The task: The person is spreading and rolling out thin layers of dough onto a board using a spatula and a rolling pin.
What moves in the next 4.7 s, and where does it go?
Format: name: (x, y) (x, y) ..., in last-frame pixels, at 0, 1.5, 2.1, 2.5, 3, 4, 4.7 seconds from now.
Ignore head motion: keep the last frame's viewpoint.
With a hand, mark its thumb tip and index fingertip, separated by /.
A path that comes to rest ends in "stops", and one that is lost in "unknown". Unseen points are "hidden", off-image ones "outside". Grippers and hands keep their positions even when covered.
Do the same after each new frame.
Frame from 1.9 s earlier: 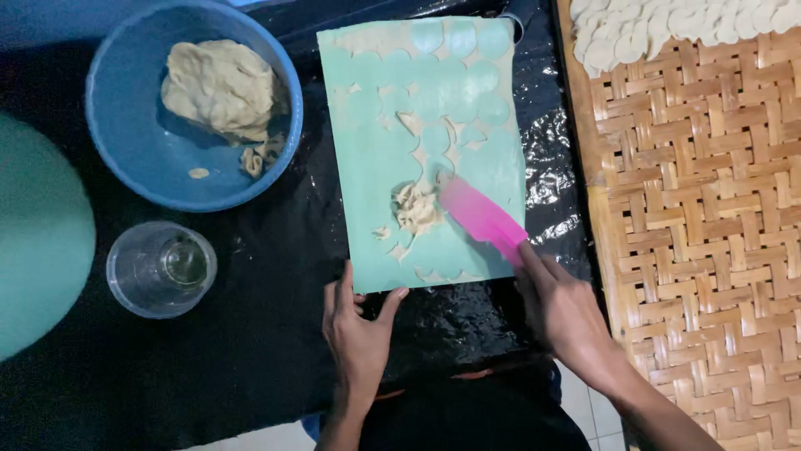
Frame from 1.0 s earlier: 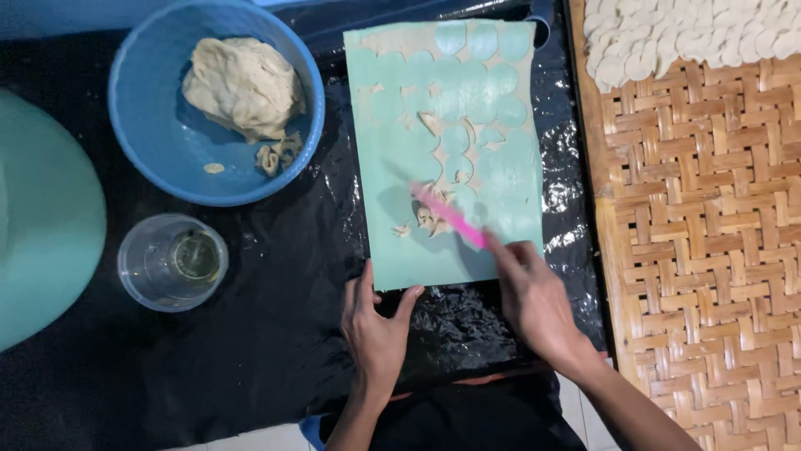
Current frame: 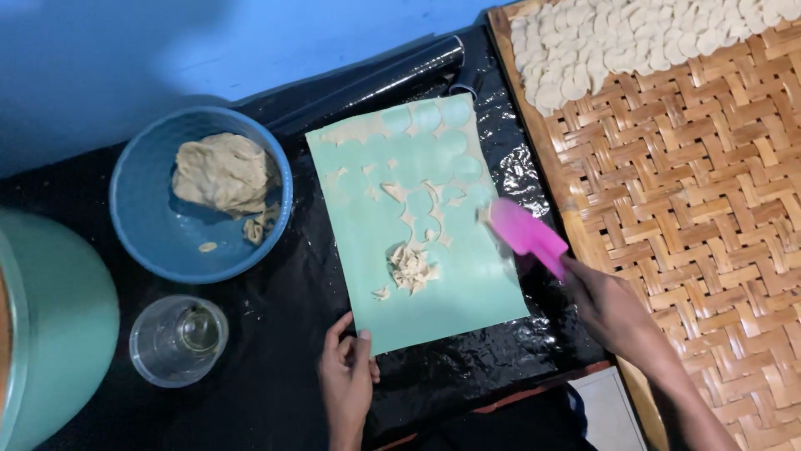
pink spatula: (546, 247) (535, 232) (515, 194) (508, 221) (497, 197) (445, 133) (450, 143)
right hand: (571, 281)/(567, 254) (565, 265)/(565, 267) (543, 232)/(537, 226) (531, 268)/(528, 243) (520, 231)/(529, 229) (470, 151)/(481, 156) (473, 161)/(488, 164)

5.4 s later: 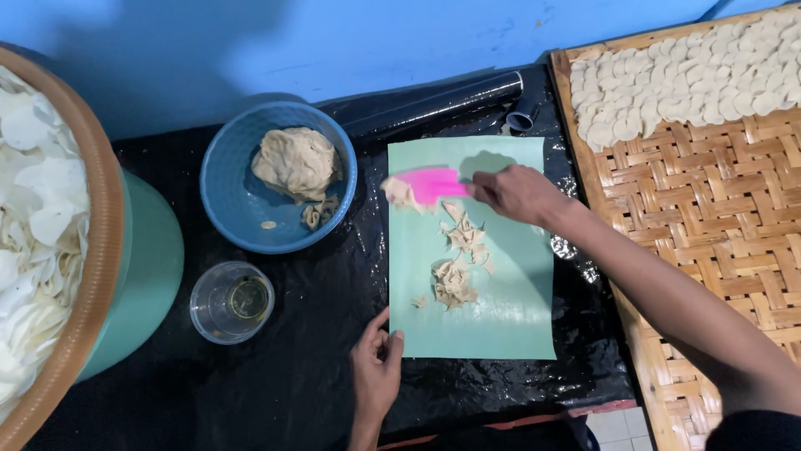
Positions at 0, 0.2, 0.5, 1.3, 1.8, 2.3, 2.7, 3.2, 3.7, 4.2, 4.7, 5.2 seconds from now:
pink spatula: (448, 185) (470, 229) (527, 178) (520, 266) (489, 307) (498, 284) (534, 263) (538, 298) (493, 282) (554, 266) (609, 210) (615, 215)
small clump of dough scraps: (453, 282) (453, 282) (453, 282) (466, 270) (442, 303) (451, 256) (469, 251) (461, 263) (459, 254) (462, 268) stops
left hand: (398, 334)/(389, 311) (398, 332)/(390, 310) (400, 329)/(394, 307) (404, 320)/(401, 301) (407, 319)/(404, 297) (410, 320)/(405, 298) (410, 320)/(406, 300) (408, 321)/(405, 301) (412, 319)/(407, 299) (412, 320)/(408, 302) (393, 178)/(382, 149) (386, 143)/(384, 119)
right hand: (469, 188)/(482, 195) (498, 233)/(502, 225) (548, 199)/(557, 199) (545, 291)/(550, 289) (510, 316)/(519, 324) (554, 312)/(526, 278) (569, 298)/(564, 284) (607, 350)/(575, 305) (534, 310)/(531, 307) (596, 302)/(584, 304) (599, 267)/(604, 246) (519, 351)/(497, 321)

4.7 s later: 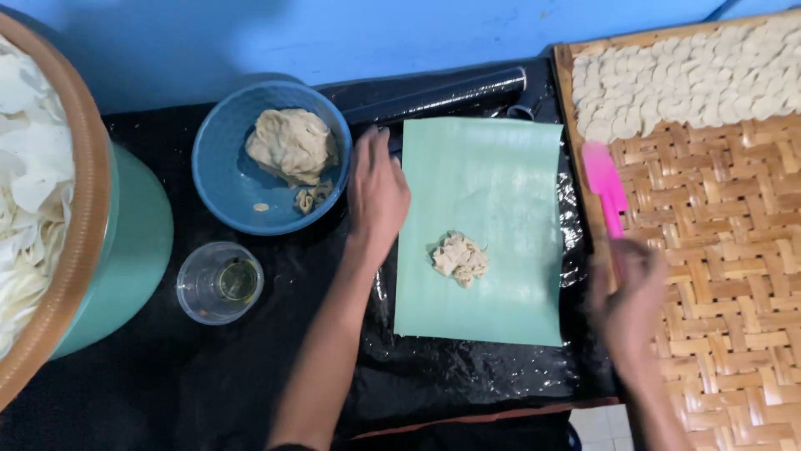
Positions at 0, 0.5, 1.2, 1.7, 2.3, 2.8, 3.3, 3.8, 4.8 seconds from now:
black rolling pin: (431, 100) (439, 85) (418, 202) (396, 209) (407, 260) (392, 241) (443, 236) (448, 266) (450, 255)
small clump of dough scraps: (459, 258) (459, 258) (457, 258) (439, 262) (443, 284) (438, 272) stops
left hand: (394, 160)/(385, 130) (389, 126)/(388, 100) (416, 284)/(390, 267) (409, 293)/(397, 275) (421, 344)/(394, 318) (417, 322)/(393, 302) (406, 292)/(378, 263) (428, 292)/(409, 251) (426, 263)/(401, 222)
right hand: (598, 260)/(605, 239) (512, 341)/(493, 310) (468, 284)/(471, 246) (458, 294)/(437, 236) (477, 361)/(455, 288) (448, 298)/(451, 246) (473, 294)/(477, 261) (478, 269)/(480, 231) (477, 254)/(489, 210)

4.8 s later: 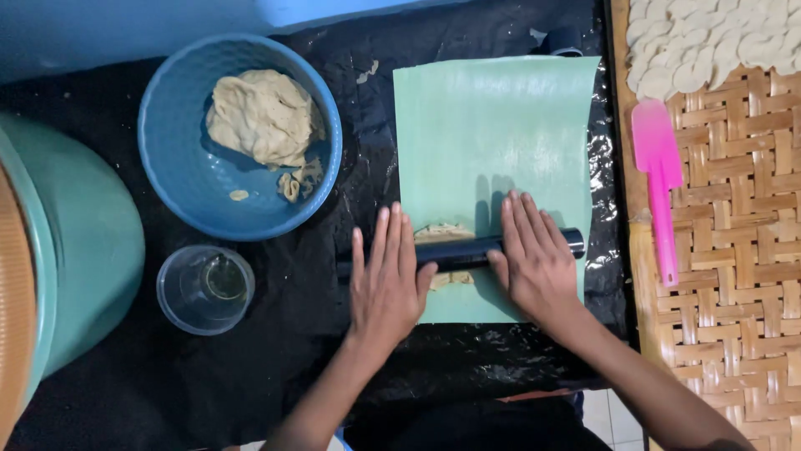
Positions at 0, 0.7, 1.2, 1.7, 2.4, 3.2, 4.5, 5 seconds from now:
black rolling pin: (461, 254) (456, 239) (464, 249) (466, 274) (460, 256) (464, 227) (462, 249) (464, 249)
mint green plastic sheet: (493, 189) (493, 189) (493, 189) (496, 202) (494, 209) stops
left hand: (434, 264)/(403, 216) (430, 207)/(403, 171) (415, 276)/(402, 232) (423, 302)/(412, 265) (439, 267)/(415, 221) (427, 245)/(414, 208) (431, 230)/(398, 178) (440, 249)/(399, 201)
right hand: (492, 249)/(508, 198) (500, 167)/(509, 132) (503, 237)/(510, 218) (507, 345)/(487, 323) (490, 248)/(492, 202) (525, 141)/(530, 118) (487, 222)/(495, 170) (482, 241)/(497, 188)

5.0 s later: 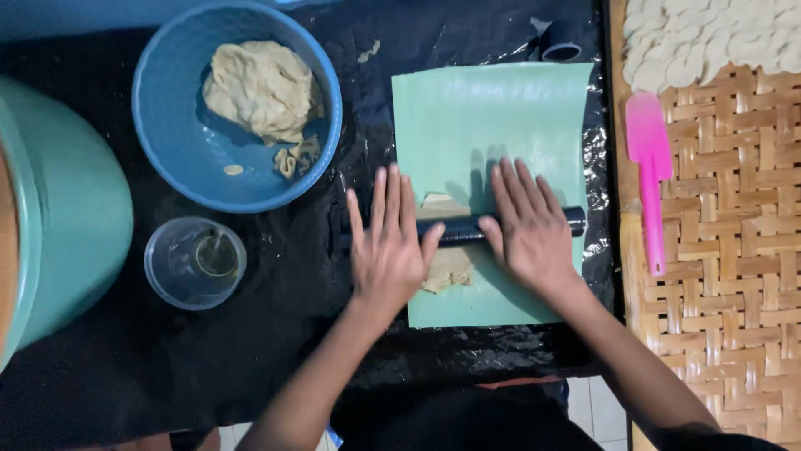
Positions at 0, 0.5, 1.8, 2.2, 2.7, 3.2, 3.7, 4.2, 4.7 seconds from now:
black rolling pin: (463, 231) (464, 225) (468, 198) (462, 242) (462, 199) (459, 209) (458, 165) (456, 181) (455, 248)
left hand: (440, 231)/(400, 180) (440, 221)/(403, 168) (432, 224)/(433, 182) (433, 269)/(428, 230) (439, 178)/(414, 126) (442, 201)/(409, 150) (433, 99)/(404, 68) (425, 207)/(423, 163) (431, 274)/(420, 230)
right hand: (481, 224)/(498, 172) (483, 214)/(504, 160) (545, 127)/(544, 101) (500, 252)/(509, 210) (492, 172)/(508, 123) (489, 193)/(509, 143) (486, 93)/(495, 54) (488, 67)/(495, 57) (487, 254)/(493, 203)

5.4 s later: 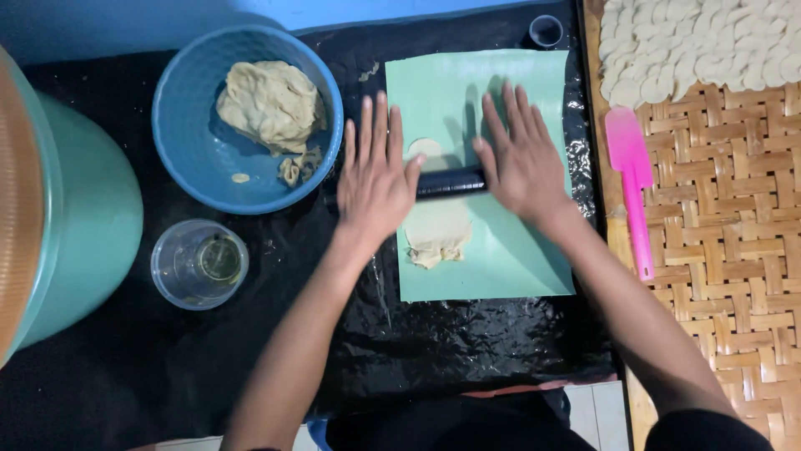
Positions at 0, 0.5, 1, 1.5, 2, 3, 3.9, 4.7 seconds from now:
black rolling pin: (447, 184) (444, 220) (453, 189) (455, 215) (454, 224) (454, 231) (460, 253) (447, 242)
mint green plastic sheet: (481, 175) (485, 175) (468, 153) stops
left hand: (420, 156)/(390, 107) (405, 238)/(405, 198) (429, 185)/(407, 146) (422, 218)/(392, 173) (420, 234)/(396, 189) (412, 223)/(383, 181) (399, 278)/(399, 240) (401, 270)/(402, 231)
right hand: (477, 142)/(490, 96) (482, 313)/(479, 276) (489, 147)/(496, 119) (487, 200)/(518, 150) (485, 222)/(513, 172) (496, 199)/(522, 154) (497, 266)/(524, 223) (490, 227)/(498, 201)

